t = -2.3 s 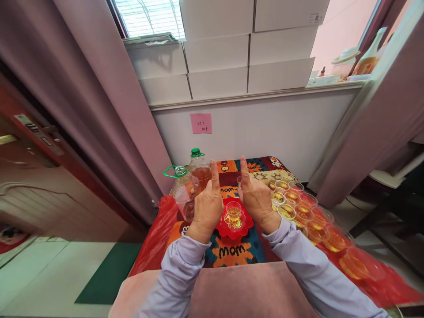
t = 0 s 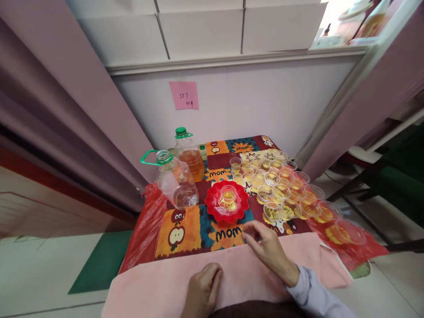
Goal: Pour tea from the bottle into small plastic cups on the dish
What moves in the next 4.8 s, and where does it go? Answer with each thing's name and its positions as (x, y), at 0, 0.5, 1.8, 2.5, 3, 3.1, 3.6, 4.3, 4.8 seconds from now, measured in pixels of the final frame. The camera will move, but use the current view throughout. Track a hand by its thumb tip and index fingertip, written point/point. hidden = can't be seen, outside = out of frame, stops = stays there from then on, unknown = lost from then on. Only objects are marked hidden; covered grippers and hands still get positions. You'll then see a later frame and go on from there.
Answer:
clear plastic bottle with green handle, uncapped: (178, 182) (178, 182) (178, 182) (178, 182) (178, 182) (178, 182) (178, 182) (177, 180) (225, 186)
small clear plastic cup: (229, 197) (228, 195) (293, 210) (290, 209) stops
small clear plastic cup: hidden hidden hidden hidden (245, 235) (243, 236) (219, 243) (203, 241) (203, 241)
left hand: (219, 272)/(222, 282) (219, 274)/(221, 281) (221, 271)/(223, 276) (222, 271)/(223, 276) (202, 250)/(198, 247) (187, 234)/(178, 229) (182, 197)/(149, 186) (189, 190)/(166, 172) (234, 198)/(209, 168)
right hand: (245, 239)/(244, 239) (225, 202)/(232, 186) (293, 212)/(289, 196) (293, 211)/(279, 197) (242, 243)/(247, 227) (240, 242)/(245, 228) (218, 253)/(220, 235) (202, 262)/(207, 227) (217, 276)/(223, 234)

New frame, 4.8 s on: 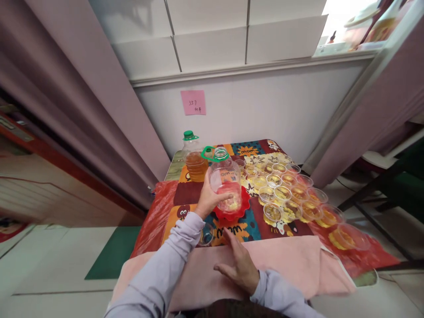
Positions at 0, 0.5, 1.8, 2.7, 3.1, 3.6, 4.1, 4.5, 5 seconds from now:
small clear plastic cup: (272, 214) (272, 214) (276, 176) (235, 143) (235, 143) (234, 142) stops
left hand: (233, 195)/(212, 167) (235, 195)/(213, 167) (186, 224)/(171, 213) (184, 225)/(174, 215) stops
right hand: (215, 267)/(223, 229) (280, 225)/(292, 210) (263, 182)/(273, 167) (230, 155)/(231, 137) (230, 155)/(229, 137) (232, 155)/(227, 136) (231, 152)/(225, 135) (232, 151)/(222, 134) (232, 151)/(218, 135)

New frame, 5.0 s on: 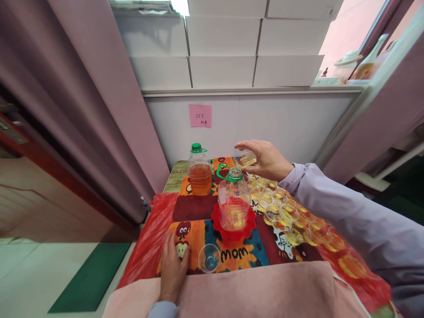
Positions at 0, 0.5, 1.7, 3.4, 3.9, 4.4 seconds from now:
small clear plastic cup: (296, 231) (296, 231) (296, 231) (304, 233) (288, 183) (251, 161)
small clear plastic cup: (210, 258) (210, 258) (210, 258) (194, 238) stops
small clear plastic cup: (246, 159) (243, 161) (212, 254) (194, 235) stops
left hand: (185, 245)/(175, 233) (185, 245)/(175, 232) (186, 245)/(178, 234) (203, 241)/(192, 231) stops
right hand: (246, 167)/(234, 150) (247, 167)/(229, 152) (209, 270)/(206, 238) (293, 235)/(300, 222) (274, 189)/(283, 172) (247, 171)/(250, 152)

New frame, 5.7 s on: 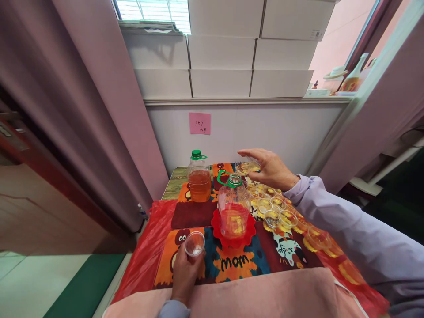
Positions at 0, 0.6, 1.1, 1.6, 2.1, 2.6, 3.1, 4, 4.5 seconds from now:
small clear plastic cup: (248, 166) (245, 166) (242, 169) (247, 174) (224, 253) (194, 244) stops
small clear plastic cup: (195, 246) (195, 246) (195, 247) (195, 247) (217, 261) (194, 247) stops
small clear plastic cup: (195, 245) (195, 245) (195, 245) (196, 245) (217, 258) (193, 245) stops
small clear plastic cup: (287, 220) (287, 220) (287, 220) (287, 220) (287, 220) hidden hidden (288, 217) (298, 215)
left hand: (202, 250)/(192, 237) (202, 250)/(192, 239) (202, 250)/(192, 238) (202, 250)/(192, 239) (225, 265)/(217, 247) (205, 248)/(192, 239) stops
right hand: (251, 172)/(236, 155) (250, 171)/(232, 155) (248, 170)/(228, 160) (245, 184)/(244, 159) (222, 269)/(225, 231) (265, 220)/(273, 208) (269, 225)/(275, 214) (286, 222)/(290, 209) (289, 218)/(300, 207)

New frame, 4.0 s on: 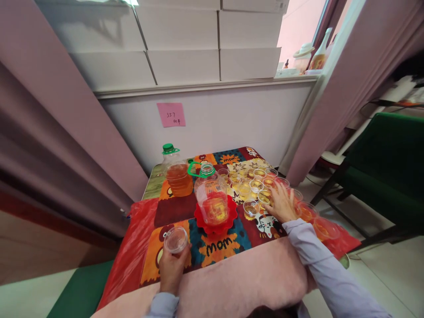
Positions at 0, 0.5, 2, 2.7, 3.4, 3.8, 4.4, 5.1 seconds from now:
small clear plastic cup: (176, 240) (176, 241) (176, 241) (205, 243) (175, 237) stops
small clear plastic cup: (176, 243) (176, 244) (176, 244) (204, 246) (175, 240) stops
small clear plastic cup: (176, 241) (176, 242) (176, 242) (204, 244) (175, 238) stops
small clear plastic cup: (266, 198) (272, 195) (261, 194) (207, 239) (174, 235) (173, 236) (170, 238) (168, 238)
small clear plastic cup: (250, 209) (250, 209) (250, 209) (250, 209) (252, 212) (253, 209) (228, 158) (215, 156)
left hand: (188, 243)/(177, 236) (189, 243)/(178, 237) (188, 243)/(173, 235) (212, 248)/(205, 236) (187, 240)/(177, 237) (187, 240)/(178, 239) stops
right hand: (264, 203)/(267, 190) (264, 199)/(274, 187) (265, 203)/(250, 196) (209, 248)/(214, 213) (247, 216)/(259, 201) (245, 211)/(252, 201) (221, 166)/(224, 154) (215, 168)/(214, 154)

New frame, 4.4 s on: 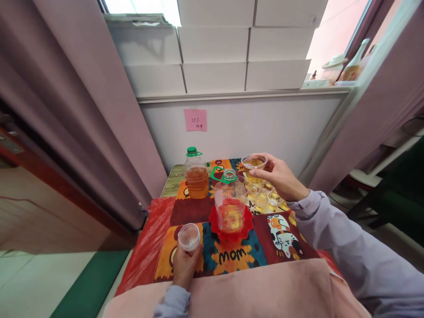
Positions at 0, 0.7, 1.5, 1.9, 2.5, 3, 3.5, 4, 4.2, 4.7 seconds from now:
small clear plastic cup: (254, 165) (240, 162) (240, 161) (240, 162) (240, 162) (240, 163) (240, 164) (239, 164) (238, 164) (233, 164)
right hand: (247, 173)/(249, 160) (239, 173)/(238, 159) (240, 172)/(237, 155) (240, 173)/(236, 155) (241, 173)/(234, 154) (242, 172)/(232, 153) (242, 171)/(230, 154) (243, 171)/(226, 155) (243, 170)/(226, 154) (240, 167)/(222, 156)

